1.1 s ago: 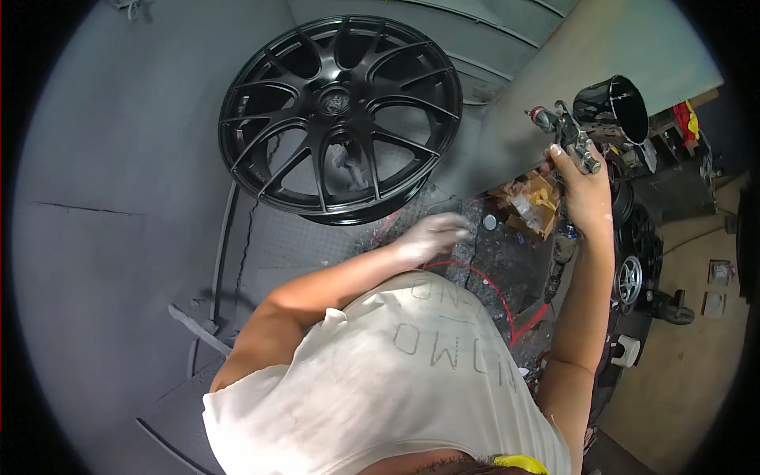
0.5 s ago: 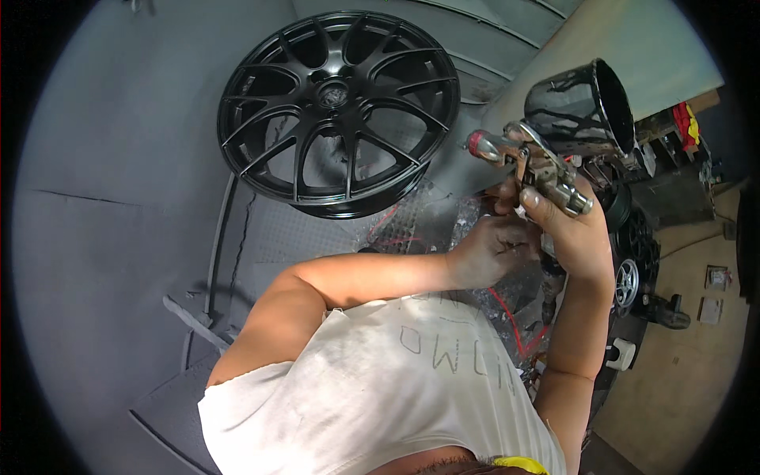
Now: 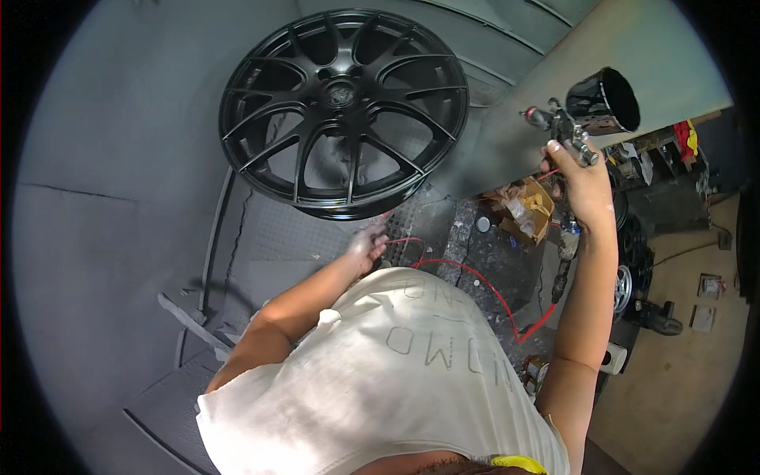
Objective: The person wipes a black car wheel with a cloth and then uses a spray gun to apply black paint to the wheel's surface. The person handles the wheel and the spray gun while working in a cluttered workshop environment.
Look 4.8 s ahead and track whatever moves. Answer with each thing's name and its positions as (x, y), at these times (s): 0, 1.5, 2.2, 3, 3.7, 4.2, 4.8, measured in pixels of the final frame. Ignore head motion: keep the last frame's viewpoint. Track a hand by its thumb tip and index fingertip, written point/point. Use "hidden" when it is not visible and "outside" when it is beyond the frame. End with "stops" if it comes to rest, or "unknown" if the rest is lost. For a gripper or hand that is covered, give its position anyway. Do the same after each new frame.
spray gun with black paint cup: (576, 125) (543, 92) (548, 90) (519, 84) (497, 91) (538, 89) (514, 93)
left hand: (378, 225)/(381, 225) (355, 225)/(364, 228) (305, 210)/(314, 215) (329, 215)/(339, 222) (296, 205)/(305, 210) (316, 214)/(327, 220) (297, 208)/(305, 215)
right hand: (548, 143)/(548, 144) (515, 111)/(514, 105) (519, 106)/(518, 97) (492, 103)/(492, 100) (475, 112)/(473, 113) (508, 105)/(509, 92) (482, 112)/(481, 101)

